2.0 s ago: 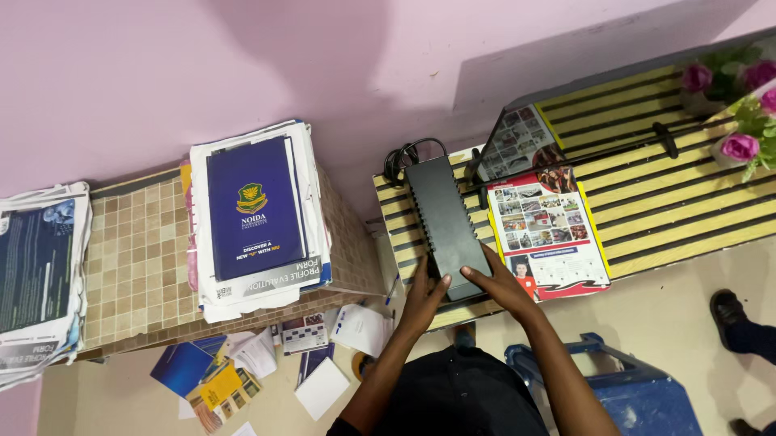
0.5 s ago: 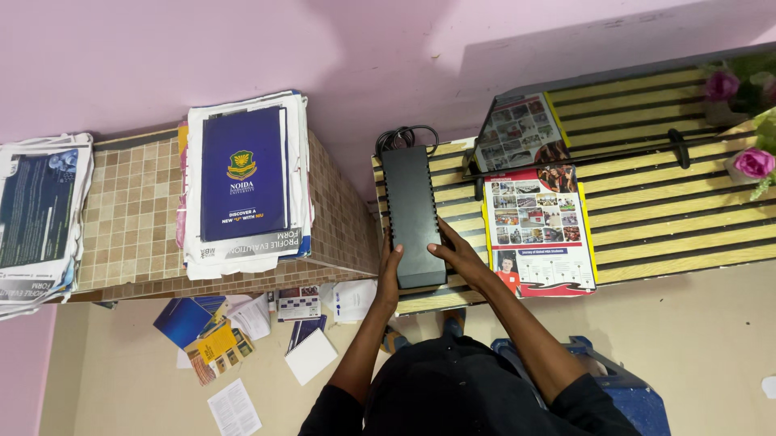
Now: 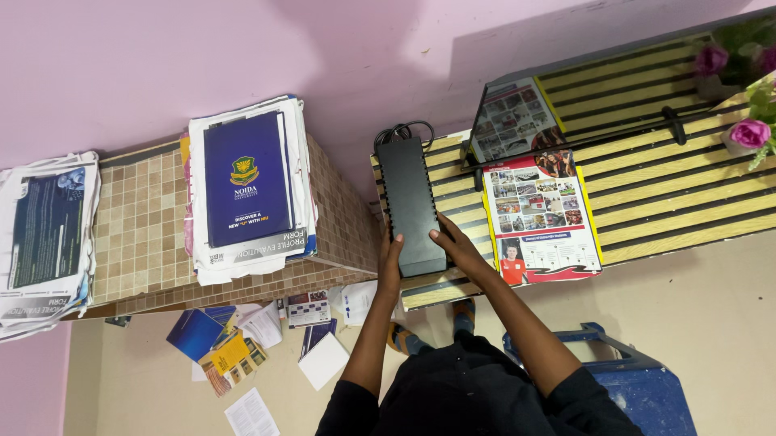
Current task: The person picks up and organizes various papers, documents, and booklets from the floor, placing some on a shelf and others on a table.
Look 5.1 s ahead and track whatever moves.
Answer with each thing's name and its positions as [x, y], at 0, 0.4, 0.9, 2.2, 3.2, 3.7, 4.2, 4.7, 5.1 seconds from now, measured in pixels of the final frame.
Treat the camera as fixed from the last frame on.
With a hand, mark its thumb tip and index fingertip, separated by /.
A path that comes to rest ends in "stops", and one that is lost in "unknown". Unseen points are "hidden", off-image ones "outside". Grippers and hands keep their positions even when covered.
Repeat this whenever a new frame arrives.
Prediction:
red and yellow photo brochure stack: [541, 219] [541, 219] [540, 220] [546, 214] [549, 214] [553, 213] stops
pot of pink artificial roses: [757, 127] [757, 127] [757, 127] [757, 127] [757, 127] [757, 127] [757, 127] [757, 127] [747, 140]
left hand: [400, 234]/[389, 219] [403, 240]/[392, 233] [460, 246]/[458, 239] [531, 244]/[516, 225] [519, 251]/[514, 251] [522, 253]/[521, 249] [542, 235]/[540, 233] [691, 181]/[679, 171] [727, 159]/[727, 126]
right hand: [432, 232]/[440, 215] [447, 258]/[446, 245] [573, 235]/[580, 224] [607, 216]/[605, 211] [609, 230]/[617, 223] [605, 249]/[620, 235] [636, 232]/[628, 228] [775, 188]/[770, 185] outside

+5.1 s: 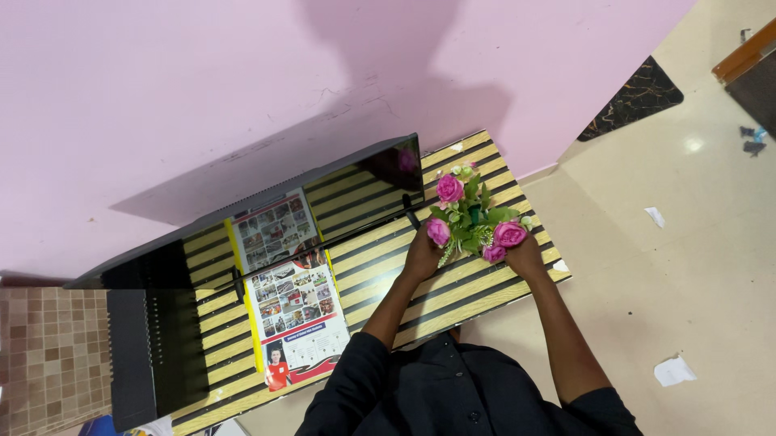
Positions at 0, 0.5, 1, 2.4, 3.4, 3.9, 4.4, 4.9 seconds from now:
pot of pink artificial roses: [473, 220] [472, 225] [446, 255] [211, 391] outside outside outside outside
left hand: [444, 248]/[439, 218] [452, 244]/[449, 231] [425, 275]/[420, 266] [217, 429]/[203, 425] outside outside outside outside
right hand: [499, 243]/[503, 234] [494, 248]/[498, 238] [476, 273]/[480, 267] [269, 372]/[271, 362] outside outside outside outside

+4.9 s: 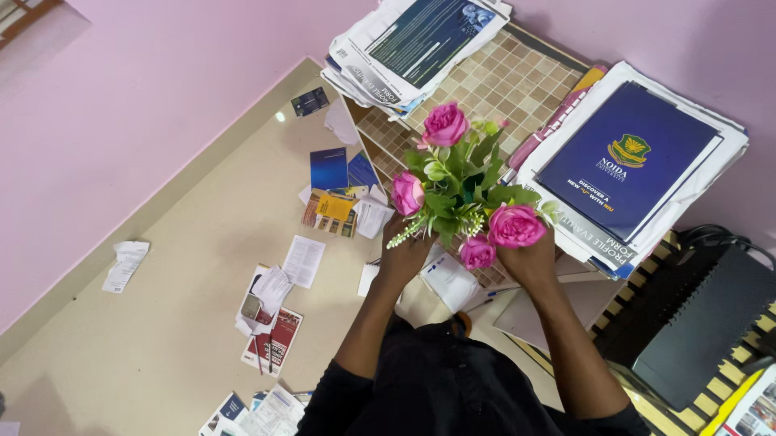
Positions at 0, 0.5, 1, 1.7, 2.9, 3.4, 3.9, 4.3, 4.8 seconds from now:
pot of pink artificial roses: [463, 188] [486, 118] [495, 91] [504, 80] [510, 67] [495, 73] [495, 73] hidden hidden
left hand: [438, 233]/[435, 210] [448, 156]/[453, 149] [463, 125]/[471, 109] [455, 105]/[465, 87] [415, 199]/[412, 174] [306, 337]/[302, 336] [311, 393]/[317, 395] outside outside
right hand: [490, 228]/[493, 226] [500, 168]/[505, 162] [490, 144]/[507, 138] [495, 136]/[508, 132] [501, 132]/[504, 126] [429, 242]/[432, 238] [412, 374]/[419, 376] [395, 414]/[402, 415] outside

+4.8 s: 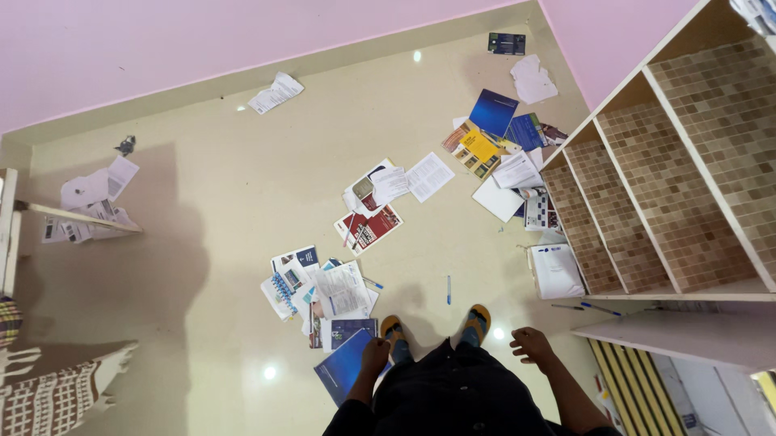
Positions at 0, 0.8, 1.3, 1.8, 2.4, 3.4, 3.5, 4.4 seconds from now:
left hand: [392, 336]/[387, 339] [337, 375]/[337, 378] [312, 428]/[314, 430] [237, 412]/[239, 416] [187, 426]/[193, 424] outside outside [128, 379]/[134, 378]
right hand: [508, 331]/[508, 335] [449, 372]/[453, 375] [423, 393]/[428, 395] [366, 384]/[370, 384] outside outside outside outside

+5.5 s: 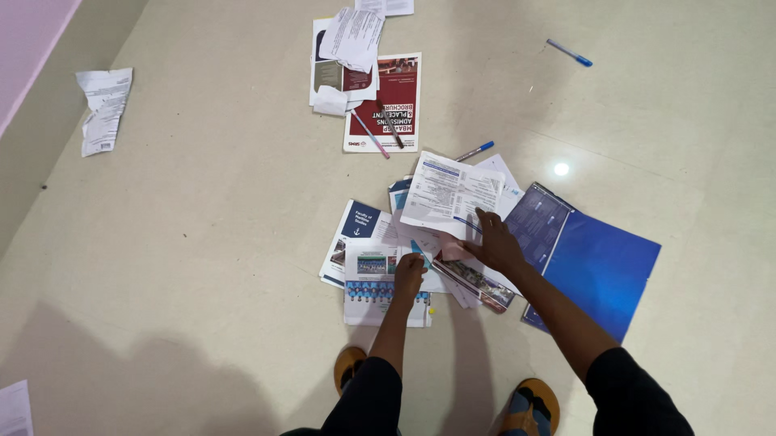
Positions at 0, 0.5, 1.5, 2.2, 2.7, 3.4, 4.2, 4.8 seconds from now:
white printed brochure: [451, 197] [452, 197] [531, 198] [491, 239] [470, 249] [473, 249] [453, 244] [488, 236]
pink cup: [450, 248] [460, 237] [411, 227] stops
dark navy 2023 booklet: [536, 226] [536, 226] [536, 226] [536, 226] [536, 226] [536, 226] [524, 241] [543, 231]
left hand: [422, 256]/[420, 253] [466, 237]/[447, 223] [430, 244]/[397, 225] [418, 264]/[412, 266] [427, 266]/[440, 274] [458, 267]/[456, 257] [442, 251]/[438, 245] [460, 259]/[452, 244]
right hand: [461, 248]/[477, 212] [478, 224]/[478, 212] [560, 199]/[553, 199] [532, 243]/[525, 221] [503, 254]/[507, 222] [504, 233]/[518, 224] [489, 235]/[499, 229] [504, 221]/[509, 214]

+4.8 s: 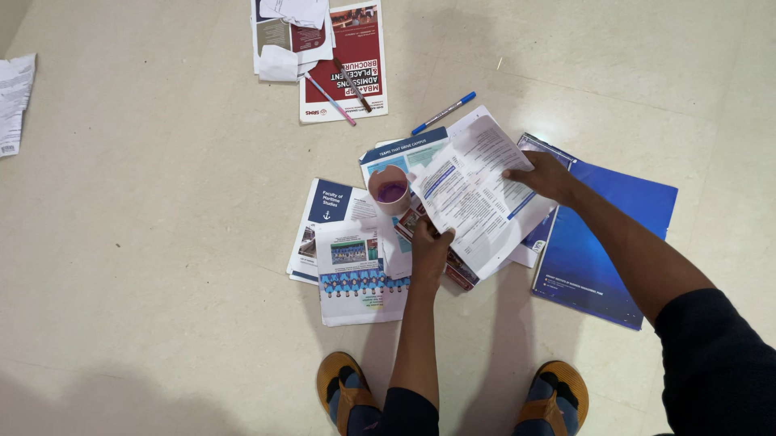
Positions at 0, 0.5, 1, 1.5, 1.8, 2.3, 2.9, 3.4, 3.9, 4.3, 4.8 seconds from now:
white printed brochure: [483, 196] [497, 241] [502, 221] [557, 230] [593, 243] [595, 253] [563, 225] [544, 232] [522, 208] [521, 202] [520, 199]
blue folder: [604, 243] [604, 243] [604, 243] [604, 243] [590, 237] [590, 239] [543, 208] [526, 217] [514, 194] [512, 190] [511, 185]
dark navy 2023 booklet: [546, 194] [546, 194] [546, 194] [546, 194] [546, 194] [546, 194] [569, 175] [590, 158] hidden hidden hidden
left hand: [454, 225]/[441, 210] [463, 230]/[444, 210] [463, 229]/[458, 219] [528, 228]/[521, 218] [559, 233]/[552, 221] [554, 237]/[540, 224] [533, 248]/[528, 242] [514, 240]/[508, 229] [489, 226]/[480, 213] [488, 234]/[473, 214] [477, 225]/[464, 210]
right hand: [501, 175]/[505, 169] [497, 202]/[495, 195] [522, 176]/[545, 156] [585, 224]/[598, 212] [625, 245]/[651, 237] [635, 249]/[652, 269] [594, 189]/[604, 173] [563, 196]/[577, 182] [559, 194]/[572, 196] [554, 190]/[565, 194] [560, 181]/[550, 181]

